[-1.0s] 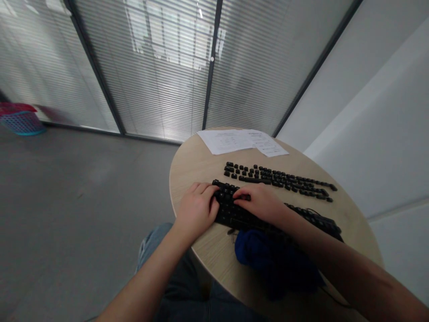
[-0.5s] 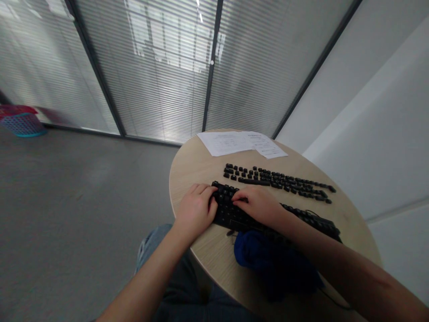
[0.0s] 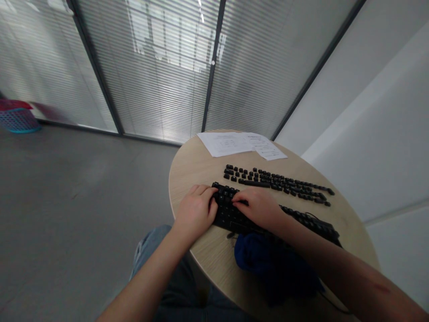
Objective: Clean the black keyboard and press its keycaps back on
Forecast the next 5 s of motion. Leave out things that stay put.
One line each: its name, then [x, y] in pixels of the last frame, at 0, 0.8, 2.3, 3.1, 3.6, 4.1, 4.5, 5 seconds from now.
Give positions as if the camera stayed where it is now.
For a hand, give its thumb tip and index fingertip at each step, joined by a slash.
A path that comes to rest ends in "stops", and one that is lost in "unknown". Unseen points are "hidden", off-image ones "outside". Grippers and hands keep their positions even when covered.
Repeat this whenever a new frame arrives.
black keycap: [255, 170] [255, 170] [255, 168] [248, 181] [240, 203] [238, 203] [237, 205] [241, 206]
left hand: [213, 198]/[218, 192] [213, 199]/[219, 192] [229, 217]/[237, 204] [227, 215]/[234, 203] [225, 214]/[233, 204] stops
right hand: [235, 203]/[232, 204] [235, 205]/[233, 205] [259, 168]/[256, 166] [250, 182]/[248, 181] [243, 205]/[239, 206] [241, 206]/[237, 207] [240, 208]/[238, 207] [242, 207]/[243, 215]

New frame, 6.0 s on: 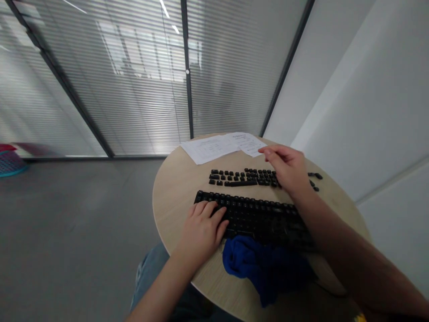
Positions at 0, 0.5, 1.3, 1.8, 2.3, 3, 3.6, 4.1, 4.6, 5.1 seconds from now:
black keycap: [247, 170] [247, 170] [236, 192] [231, 212] [230, 211] [230, 211] hidden hidden hidden hidden
left hand: [226, 221]/[226, 210] [225, 222]/[225, 209] [221, 219]/[223, 215] [221, 221]/[226, 215] [220, 221]/[226, 216] [221, 221]/[225, 215] [231, 219]/[235, 213] [226, 218]/[233, 215] [225, 219]/[234, 216] [224, 219]/[231, 211]
right hand: [265, 151]/[256, 152] [252, 166]/[249, 165] [239, 193]/[236, 192] [234, 213]/[232, 213] [234, 212]/[231, 213] [234, 214]/[231, 215] [251, 187]/[245, 187] [242, 194]/[238, 195] [238, 199]/[235, 201] [240, 196]/[236, 197]

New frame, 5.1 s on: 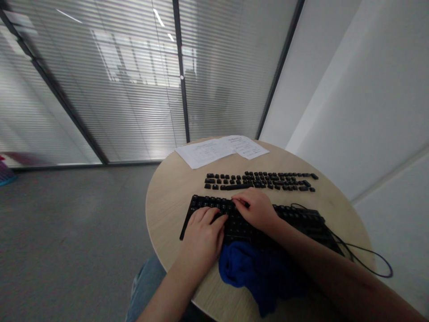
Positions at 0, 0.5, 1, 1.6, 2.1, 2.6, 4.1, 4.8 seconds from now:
black keycap: [246, 173] [246, 173] [245, 173] [238, 171] [236, 212] stops
left hand: [221, 225]/[228, 217] [223, 224]/[227, 216] [220, 226]/[225, 216] [214, 220]/[219, 216] stops
right hand: [236, 200]/[233, 202] [255, 170]/[251, 169] [249, 173]/[246, 173] [242, 173]/[240, 172] [239, 214]/[235, 213] [236, 218]/[232, 219] [236, 218]/[233, 215] [236, 216]/[236, 219]

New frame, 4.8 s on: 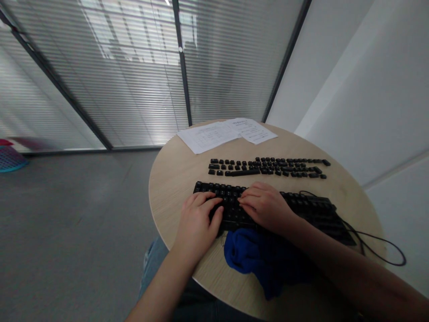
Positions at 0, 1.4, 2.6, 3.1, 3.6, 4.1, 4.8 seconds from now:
left hand: [220, 206]/[222, 201] [220, 207]/[223, 202] [219, 205]/[222, 202] [220, 206]/[222, 200] [238, 214]/[240, 204] [237, 216]/[238, 205] [234, 217]/[237, 203]
right hand: [240, 202]/[240, 205] [239, 203]/[240, 207] [241, 204]/[241, 207] [243, 202]/[241, 203] [267, 157]/[263, 158] [259, 156]/[256, 156] [256, 165]/[252, 163]

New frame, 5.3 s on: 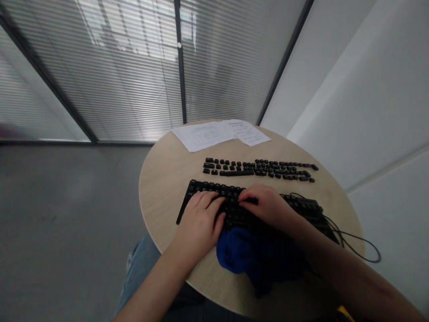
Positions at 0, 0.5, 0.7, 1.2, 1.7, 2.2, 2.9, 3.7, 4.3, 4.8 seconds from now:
black keycap: [257, 161] [257, 161] [257, 161] [257, 161] [257, 161] [257, 161] [257, 161] [256, 160] [257, 154] [245, 200]
left hand: [222, 212]/[225, 201] [222, 212]/[226, 201] [222, 212]/[225, 201] [222, 212]/[225, 201] [222, 213]/[226, 202] [222, 212]/[225, 200] [229, 215]/[240, 203] [228, 215]/[236, 208] [239, 245]/[238, 248] [233, 222]/[232, 230]
right hand: [242, 203]/[239, 204] [241, 203]/[238, 204] [240, 205]/[238, 205] [241, 204]/[240, 207] [240, 205]/[240, 208] [242, 205]/[240, 209] [271, 169]/[265, 170] [259, 159]/[256, 158] [260, 155]/[257, 154] [249, 203]/[244, 202]

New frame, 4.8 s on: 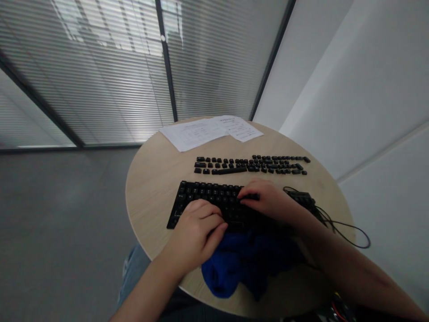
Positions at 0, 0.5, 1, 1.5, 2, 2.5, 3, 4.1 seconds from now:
black keycap: [254, 157] [254, 157] [254, 157] [254, 157] [254, 157] [254, 157] [252, 158] [244, 201]
left hand: [225, 224]/[225, 232] [217, 214]/[221, 220] [219, 214]/[223, 220] [227, 199]/[232, 198] [227, 205]/[237, 202] [226, 207]/[238, 204] [224, 207]/[237, 203] [223, 201]/[230, 189]
right hand: [242, 202]/[237, 201] [239, 205]/[237, 206] [240, 205]/[237, 205] [249, 185]/[245, 185] [272, 162]/[268, 161] [259, 153]/[254, 153] [256, 156]/[253, 155] [250, 202]/[243, 203]

